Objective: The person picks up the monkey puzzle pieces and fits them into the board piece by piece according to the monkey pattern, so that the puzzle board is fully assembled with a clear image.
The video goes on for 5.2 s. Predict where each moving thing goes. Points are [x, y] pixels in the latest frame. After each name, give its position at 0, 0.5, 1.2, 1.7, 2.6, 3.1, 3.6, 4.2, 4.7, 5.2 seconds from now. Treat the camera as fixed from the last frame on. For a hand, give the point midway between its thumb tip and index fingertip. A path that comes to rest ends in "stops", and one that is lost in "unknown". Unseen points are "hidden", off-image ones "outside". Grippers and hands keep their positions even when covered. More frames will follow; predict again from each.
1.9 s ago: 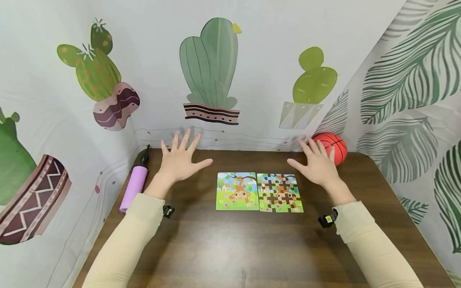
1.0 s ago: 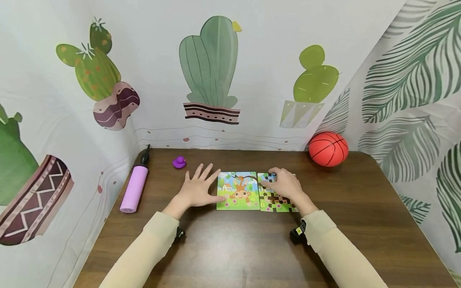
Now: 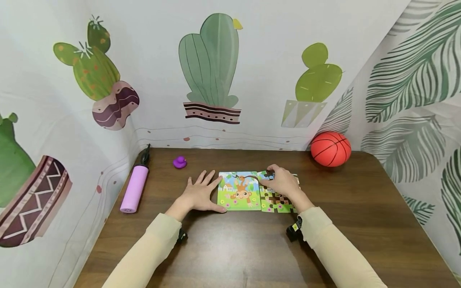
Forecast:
puzzle corner piece with sky and leaves: [264, 176] [263, 176] [264, 175] [267, 174] [233, 176] [226, 176] stops
right hand: [265, 175] [265, 176] [266, 176] [269, 172] [235, 176] [228, 176] [230, 175] [266, 173] [282, 176] [281, 178]

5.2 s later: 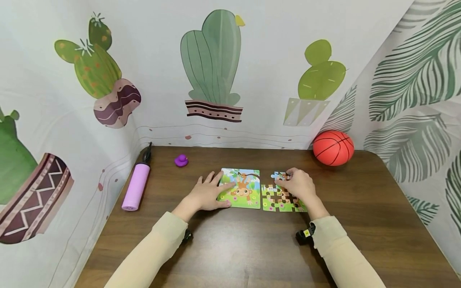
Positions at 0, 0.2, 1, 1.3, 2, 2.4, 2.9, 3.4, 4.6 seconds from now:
puzzle edge piece with sky and monkey tail: [279, 176] [279, 176] [278, 175] [278, 174] [278, 174] [277, 174] [275, 175] [274, 174] [242, 174]
right hand: [283, 177] [283, 178] [281, 177] [280, 175] [280, 175] [280, 175] [279, 174] [281, 173] [247, 175]

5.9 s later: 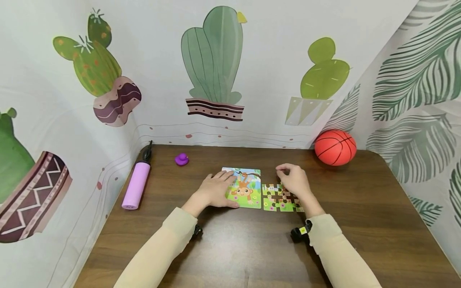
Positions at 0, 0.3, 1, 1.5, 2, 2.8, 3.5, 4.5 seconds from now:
puzzle corner piece with tree branch: [296, 177] [296, 177] [296, 177] [296, 176] [297, 175] [298, 174] [286, 172] [253, 174]
right hand: [278, 170] [298, 173] [297, 178] [298, 177] [300, 176] [304, 171] [291, 168] [256, 172]

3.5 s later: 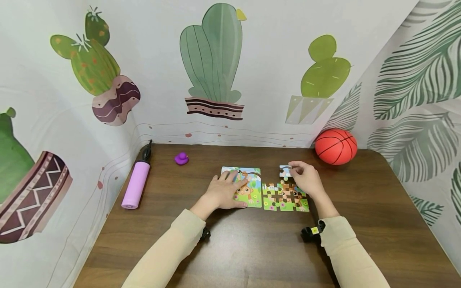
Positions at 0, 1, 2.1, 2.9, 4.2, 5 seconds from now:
puzzle corner piece with tree branch: [286, 171] [253, 173] stops
right hand: [291, 167] [256, 171] [267, 173] [273, 185] [269, 190] [269, 189]

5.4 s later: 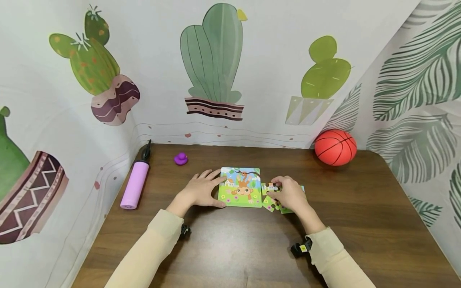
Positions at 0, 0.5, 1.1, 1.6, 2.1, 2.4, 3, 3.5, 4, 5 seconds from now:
puzzle edge piece with white house: [269, 188] [269, 188] [268, 188] [268, 185] [259, 183] [244, 184] [231, 185] [229, 185] [228, 189] [228, 189]
right hand: [271, 189] [271, 187] [273, 188] [275, 187] [266, 181] [251, 184] [236, 184] [235, 184] [246, 184] [284, 187]

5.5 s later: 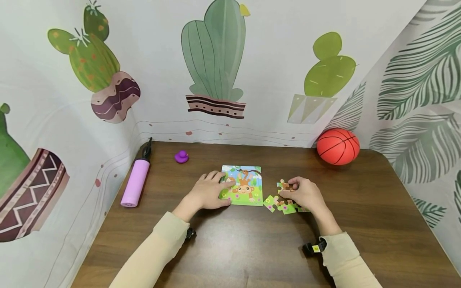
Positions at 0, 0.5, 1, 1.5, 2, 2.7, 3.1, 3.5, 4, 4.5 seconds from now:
puzzle piece with monkey face: [284, 187] [283, 186] [282, 185] [282, 185] [282, 186] [278, 185] [260, 185] [246, 185] [243, 185] [242, 186]
right hand: [286, 189] [285, 190] [285, 188] [284, 187] [286, 185] [282, 181] [265, 180] [250, 180] [246, 180] [254, 180]

